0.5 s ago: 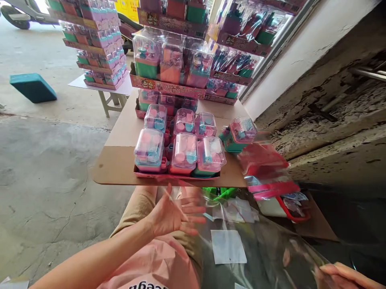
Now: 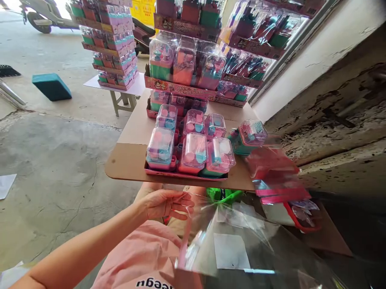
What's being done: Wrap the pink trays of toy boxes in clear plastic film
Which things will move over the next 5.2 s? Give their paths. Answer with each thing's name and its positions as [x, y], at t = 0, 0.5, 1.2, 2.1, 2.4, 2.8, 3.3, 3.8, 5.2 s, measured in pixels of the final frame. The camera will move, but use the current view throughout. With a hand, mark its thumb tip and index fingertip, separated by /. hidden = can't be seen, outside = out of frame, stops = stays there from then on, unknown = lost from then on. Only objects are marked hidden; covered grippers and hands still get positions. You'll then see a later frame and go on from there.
clear plastic film sheet: [241, 245] [215, 235] [215, 225] [226, 224] [243, 220] [241, 227] [238, 226] [244, 257] [241, 227]
left hand: [183, 192]/[189, 198] [192, 195]/[183, 204] [203, 205]/[197, 195] [196, 201]/[194, 205] [206, 201]/[200, 205] [230, 206]/[222, 188] [209, 183]/[211, 192] [227, 207]/[229, 211] [235, 192]/[227, 201]

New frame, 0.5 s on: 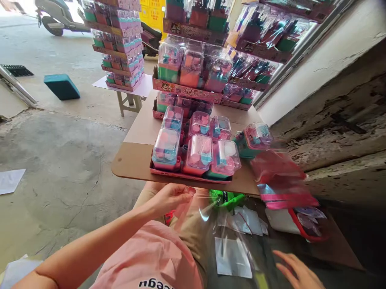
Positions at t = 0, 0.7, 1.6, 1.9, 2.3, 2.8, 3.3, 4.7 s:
clear plastic film sheet: [220, 237] [220, 226] [231, 227] [249, 223] [246, 230] [243, 229] [249, 260] [247, 230]
left hand: [197, 196]/[187, 204] [208, 206]/[202, 196] [201, 202]/[199, 206] [211, 203]/[205, 206] [236, 208]/[227, 190] [214, 185]/[215, 194] [232, 210]/[234, 214] [240, 194]/[232, 203]
right hand: [277, 260]/[275, 253] [228, 207]/[224, 206] [262, 197]/[258, 202] unknown

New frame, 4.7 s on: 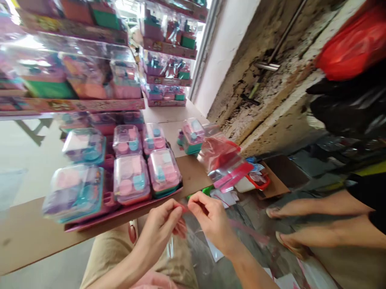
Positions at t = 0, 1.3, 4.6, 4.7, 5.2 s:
clear plastic film sheet: [199, 245] [197, 245] outside [99, 146] [109, 156]
left hand: [185, 207]/[183, 218] [176, 215]/[184, 222] unknown
right hand: [188, 202]/[189, 213] [184, 205]/[181, 212] unknown

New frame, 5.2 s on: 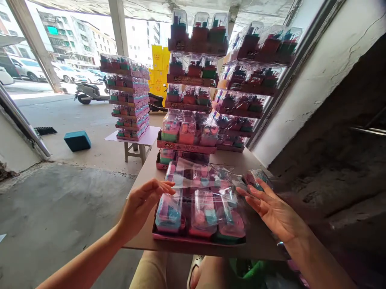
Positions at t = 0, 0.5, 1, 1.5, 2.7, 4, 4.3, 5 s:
clear plastic film sheet: [205, 189] [203, 206] [203, 209] [200, 209] [203, 203] [203, 210] [198, 207] [195, 205]
green toy box with clear lid and pink label: [256, 181] [256, 181] [256, 181] hidden [256, 164] [218, 161] stops
left hand: [164, 187]/[169, 196] [150, 189]/[155, 197] [150, 228]/[155, 233] [149, 241]/[158, 243] [160, 230]/[175, 222] [185, 174]/[185, 162] [193, 178]/[197, 166] [195, 180]/[197, 166]
right hand: [249, 191]/[256, 176] [247, 214]/[254, 192] [241, 202]/[237, 192] [227, 164]/[223, 164] [255, 155]/[265, 143] [245, 236]/[244, 249] [244, 238]/[246, 255] [222, 160]/[225, 167]

